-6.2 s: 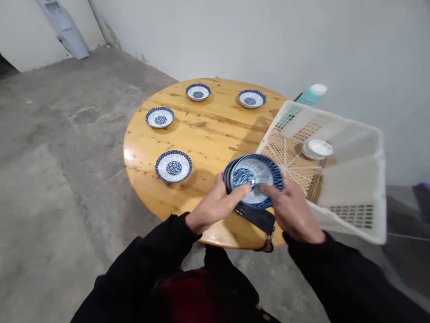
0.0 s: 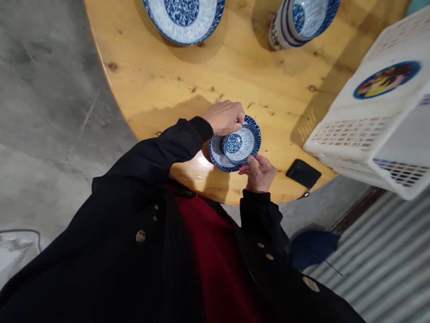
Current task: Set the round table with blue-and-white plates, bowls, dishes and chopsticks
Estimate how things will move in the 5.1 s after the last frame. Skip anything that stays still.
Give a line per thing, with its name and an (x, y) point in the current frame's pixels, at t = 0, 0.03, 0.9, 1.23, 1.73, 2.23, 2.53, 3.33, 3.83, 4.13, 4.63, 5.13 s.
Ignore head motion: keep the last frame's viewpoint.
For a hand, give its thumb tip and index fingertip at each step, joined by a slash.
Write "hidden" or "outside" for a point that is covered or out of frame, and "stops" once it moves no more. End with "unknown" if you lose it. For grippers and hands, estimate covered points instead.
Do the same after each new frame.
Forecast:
blue-and-white bowl: (241, 144) (241, 144) (237, 141) (229, 139) stops
blue-and-white bowl: (312, 13) (312, 13) (312, 13) (312, 13) (312, 13) (312, 13) (312, 13) (303, 7) (298, 4) outside outside outside
left hand: (236, 128)/(241, 128) (236, 128)/(241, 128) (240, 118)/(234, 122) (230, 156)/(224, 153) (204, 173)/(203, 165) (47, 121)/(74, 119) (20, 78)/(54, 83) outside outside outside outside outside
right hand: (249, 154)/(250, 159) (249, 154)/(250, 159) (257, 175)/(250, 172) (244, 180)/(234, 173) (227, 190)/(220, 181) (103, 162)/(111, 154) (106, 129)/(113, 123) unknown

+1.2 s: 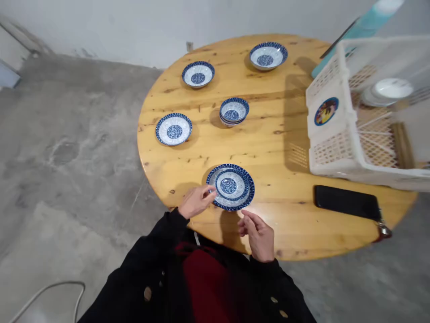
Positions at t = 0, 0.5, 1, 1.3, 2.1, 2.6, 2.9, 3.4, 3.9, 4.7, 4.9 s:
blue-and-white bowl: (234, 110) (234, 110) (234, 110) (234, 110) (234, 109) (234, 108) (212, 111) (174, 117) (169, 123) stops
left hand: (216, 193)/(217, 193) (201, 209)/(205, 206) (123, 192)/(132, 190) (119, 178)/(128, 177) (152, 122)/(157, 127) (161, 111)/(166, 117) (165, 101)/(169, 107) (172, 107)/(179, 112) (170, 115)/(177, 119) stops
right hand: (244, 214)/(241, 212) (231, 225)/(230, 221) (141, 210)/(146, 207) (143, 191)/(148, 188) unknown

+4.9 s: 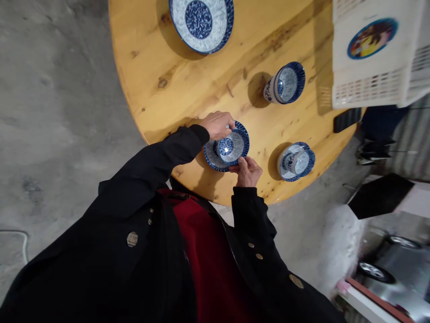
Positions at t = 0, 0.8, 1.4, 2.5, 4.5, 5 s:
blue-and-white bowl: (288, 83) (288, 83) (288, 83) (288, 83) hidden outside
left hand: (228, 133)/(234, 130) (223, 124)/(222, 126) (217, 144)/(216, 142) (171, 148)/(174, 143) outside/(189, 4) outside
right hand: (239, 157)/(240, 160) (245, 161)/(239, 163) (227, 174)/(217, 170) (203, 165)/(197, 159) unknown

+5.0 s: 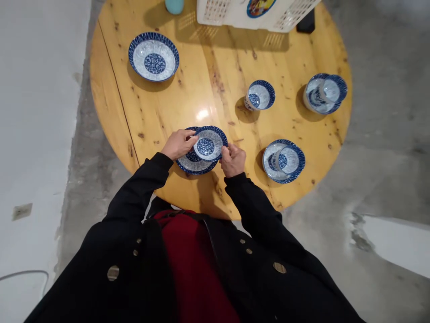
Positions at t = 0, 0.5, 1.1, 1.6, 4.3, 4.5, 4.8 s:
blue-and-white bowl: (210, 144) (199, 150) (195, 152) (195, 152) (185, 150) stops
blue-and-white bowl: (260, 95) (260, 95) (260, 95) (260, 95) (150, 53) (147, 56) (151, 59)
left hand: (198, 137)/(198, 144) (189, 142)/(188, 147) (187, 144)/(187, 148) (187, 143)/(187, 147) (134, 49)/(133, 58) (133, 50)/(134, 57) (136, 51)/(138, 56)
right hand: (220, 149)/(215, 151) (214, 155)/(211, 159) (210, 158)/(211, 161) (210, 158)/(210, 161) (167, 63)/(163, 66) (164, 66)/(162, 67) (166, 70)/(163, 71)

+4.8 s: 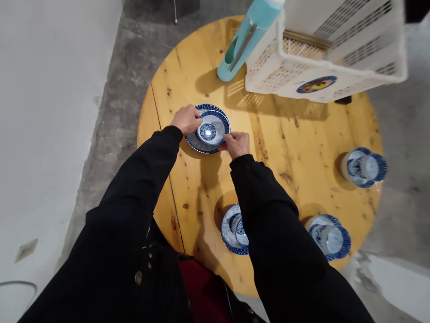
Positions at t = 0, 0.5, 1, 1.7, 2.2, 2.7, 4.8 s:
blue-and-white bowl: (212, 128) (210, 128) (210, 129) (210, 128) (208, 127) (221, 114) (221, 114)
left hand: (199, 123)/(199, 126) (196, 120)/(199, 122) (197, 120)/(200, 121) (197, 119)/(199, 123) (198, 114)/(197, 121) (217, 200)/(217, 197) outside
right hand: (223, 138)/(223, 141) (223, 136)/(222, 140) (221, 138)/(221, 140) (222, 138)/(221, 141) (230, 140)/(230, 148) (226, 250)/(218, 243) outside

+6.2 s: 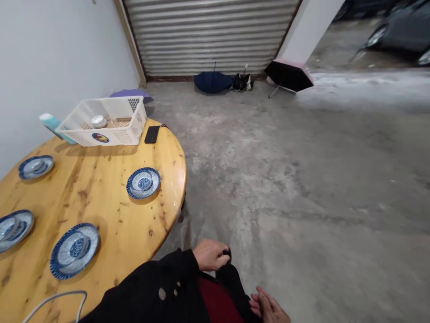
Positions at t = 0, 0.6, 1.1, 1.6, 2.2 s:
left hand: (225, 258)/(229, 255) (253, 193)/(250, 192) (234, 158)/(233, 158) (218, 138)/(218, 139) (196, 120)/(196, 124)
right hand: (258, 289)/(255, 289) (283, 193)/(279, 197) (251, 164)/(248, 171) unknown

